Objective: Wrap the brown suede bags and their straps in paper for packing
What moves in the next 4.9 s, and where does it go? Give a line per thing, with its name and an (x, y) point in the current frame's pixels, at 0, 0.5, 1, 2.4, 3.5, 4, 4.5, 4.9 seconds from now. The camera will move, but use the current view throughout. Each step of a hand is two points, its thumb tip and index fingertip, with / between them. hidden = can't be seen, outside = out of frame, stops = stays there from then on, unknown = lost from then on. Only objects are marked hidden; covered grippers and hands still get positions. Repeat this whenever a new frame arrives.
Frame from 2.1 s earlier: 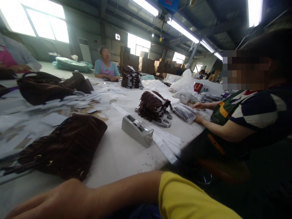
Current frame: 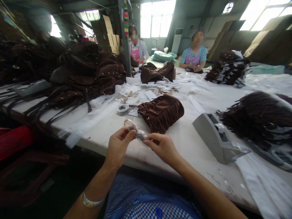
strap in white paper sleeve: (137, 131) (134, 127) (135, 134) (143, 153) (142, 139) (144, 138) (143, 137) (144, 135)
left hand: (135, 131)/(136, 128) (130, 125)/(129, 121) (128, 130)/(127, 129) (139, 143)/(140, 132) (142, 138)/(144, 135) (137, 134)/(141, 136) (144, 140)/(143, 136) (145, 139)/(143, 132)
right hand: (144, 141)/(143, 141) (150, 143)/(149, 139) (155, 143)/(151, 137) (142, 140)/(137, 138) (151, 139)/(143, 135) (149, 138)/(145, 139) (147, 138)/(147, 139) (148, 134)/(148, 136)

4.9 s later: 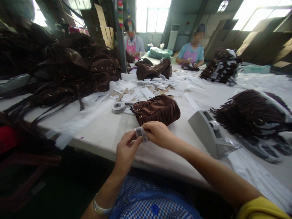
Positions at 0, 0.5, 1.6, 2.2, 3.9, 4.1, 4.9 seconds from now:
strap in white paper sleeve: (141, 134) (141, 132) (141, 127) (136, 132) hidden hidden (130, 123)
small brown cardboard strip: hidden hidden hidden hidden (127, 95) (128, 93) (141, 113)
right hand: (145, 132)/(144, 135) (142, 128)/(141, 128) (142, 136)/(144, 134) (138, 141)/(143, 136) (130, 95)/(131, 96) (132, 93)/(130, 92) (148, 111)/(145, 112)

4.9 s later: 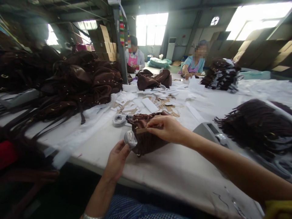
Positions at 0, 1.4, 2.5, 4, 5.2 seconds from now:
strap in white paper sleeve: (130, 140) (142, 140) (151, 136) (151, 138) (157, 140)
small brown cardboard strip: (142, 130) (148, 138) hidden hidden hidden
left hand: (129, 144)/(130, 138) (143, 148)/(141, 138) (150, 143)/(130, 125) (149, 145)/(148, 139) (152, 148)/(150, 139)
right hand: (149, 129)/(147, 129) (148, 143)/(144, 141) (153, 144)/(155, 137) (151, 146)/(151, 139) (155, 146)/(159, 147)

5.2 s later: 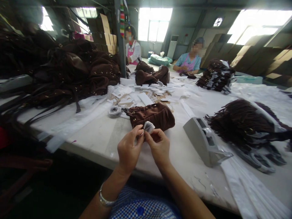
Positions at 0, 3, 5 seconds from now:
strap in white paper sleeve: (148, 128) (137, 125) (141, 126)
left hand: (142, 135)/(142, 126) (138, 131)/(134, 125) (143, 133)/(139, 127)
right hand: (146, 133)/(149, 135) (219, 160)/(215, 162) (146, 175)/(141, 183)

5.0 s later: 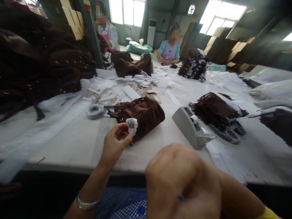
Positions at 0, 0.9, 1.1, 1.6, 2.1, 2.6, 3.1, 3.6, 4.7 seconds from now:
brown suede fringed bag: (141, 116) (141, 116) (141, 116) (141, 116) (141, 116) (141, 116) (140, 119) (134, 144) (144, 128)
strap in white paper sleeve: (132, 125) (132, 124) (131, 125) (131, 128) (133, 129) (138, 134) (112, 139) hidden (121, 109)
left hand: (135, 133)/(129, 126) (133, 133)/(128, 125) (132, 133)/(128, 125) (133, 135)/(131, 127) (135, 137)/(129, 124) (140, 141)/(134, 130) (115, 143)/(114, 137) (92, 123)/(88, 116) (135, 129)/(126, 116)

